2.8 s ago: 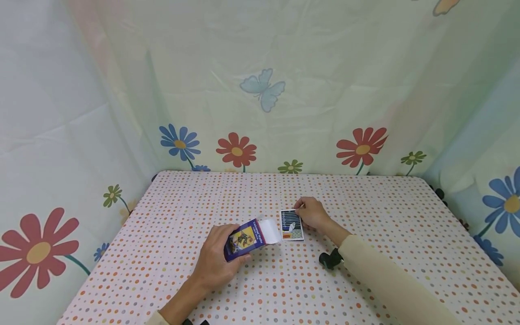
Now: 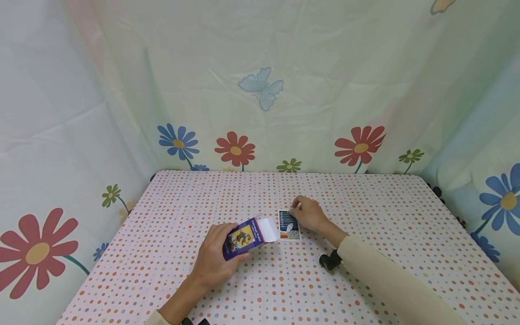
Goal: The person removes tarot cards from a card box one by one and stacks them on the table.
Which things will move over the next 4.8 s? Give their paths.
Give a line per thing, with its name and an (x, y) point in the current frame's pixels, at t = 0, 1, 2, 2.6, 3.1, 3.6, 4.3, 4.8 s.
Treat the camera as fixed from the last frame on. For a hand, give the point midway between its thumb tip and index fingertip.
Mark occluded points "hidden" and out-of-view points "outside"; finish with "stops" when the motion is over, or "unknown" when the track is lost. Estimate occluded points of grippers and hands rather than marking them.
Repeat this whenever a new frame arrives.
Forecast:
right hand: (303, 209) (289, 215) (276, 233) (278, 239) (280, 242) (282, 242) (289, 233) (296, 227)

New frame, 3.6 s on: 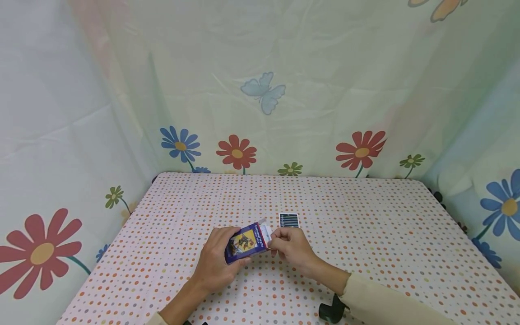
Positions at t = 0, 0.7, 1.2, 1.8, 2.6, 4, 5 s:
tarot card with orange-robed figure: (266, 233) (269, 231) (273, 230) (275, 227) (280, 222) (289, 222) (291, 227)
right hand: (282, 245) (289, 236) (296, 230) (301, 222) (305, 210) (305, 205) (302, 212)

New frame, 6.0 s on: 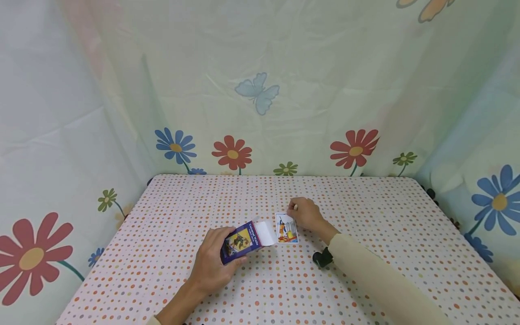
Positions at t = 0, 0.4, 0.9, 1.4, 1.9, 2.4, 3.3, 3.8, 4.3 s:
right hand: (300, 212) (302, 210) (307, 205) (307, 205) (297, 213) (289, 218) (274, 234) (273, 239) (275, 242)

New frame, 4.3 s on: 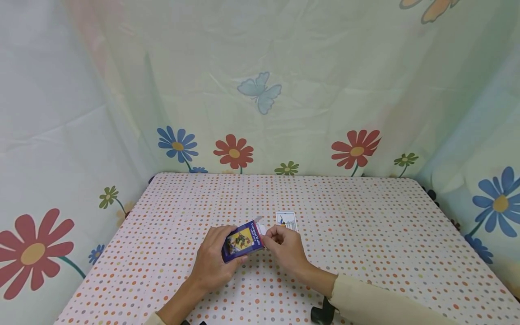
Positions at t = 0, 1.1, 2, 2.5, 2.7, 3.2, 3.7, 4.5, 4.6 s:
tarot card with black-cloaked figure: hidden (264, 230) (267, 229) (269, 227) (270, 226) (271, 225) (274, 223) (284, 216) (286, 216)
right hand: (275, 241) (282, 232) (288, 228) (292, 225) (293, 223) (296, 219) (299, 212) (309, 204) (309, 203)

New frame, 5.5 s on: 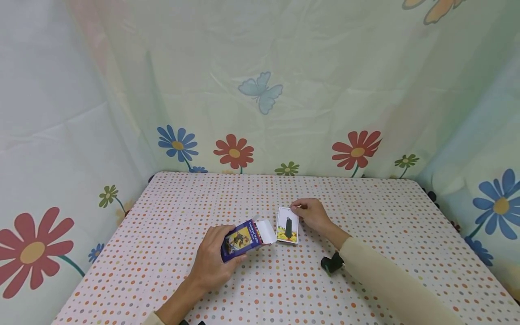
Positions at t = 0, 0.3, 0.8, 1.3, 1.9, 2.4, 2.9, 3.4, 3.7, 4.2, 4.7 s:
right hand: (303, 207) (300, 210) (299, 210) (299, 212) (300, 212) (300, 211) (302, 207) (301, 209) (299, 211) (295, 218) (289, 222)

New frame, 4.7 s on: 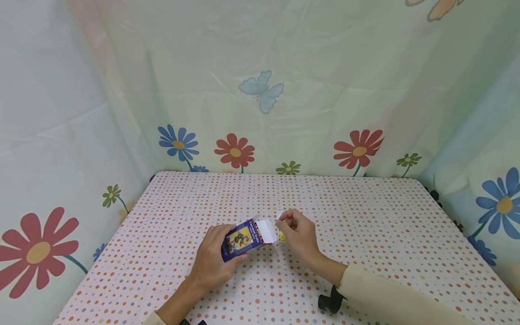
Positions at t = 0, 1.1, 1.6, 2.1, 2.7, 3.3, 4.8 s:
dark tarot card with yellow pentacles: hidden hidden hidden hidden (265, 233) (269, 228) (276, 220)
right hand: (290, 221) (273, 236) (276, 240) (277, 240) (284, 236) (290, 230) (305, 214)

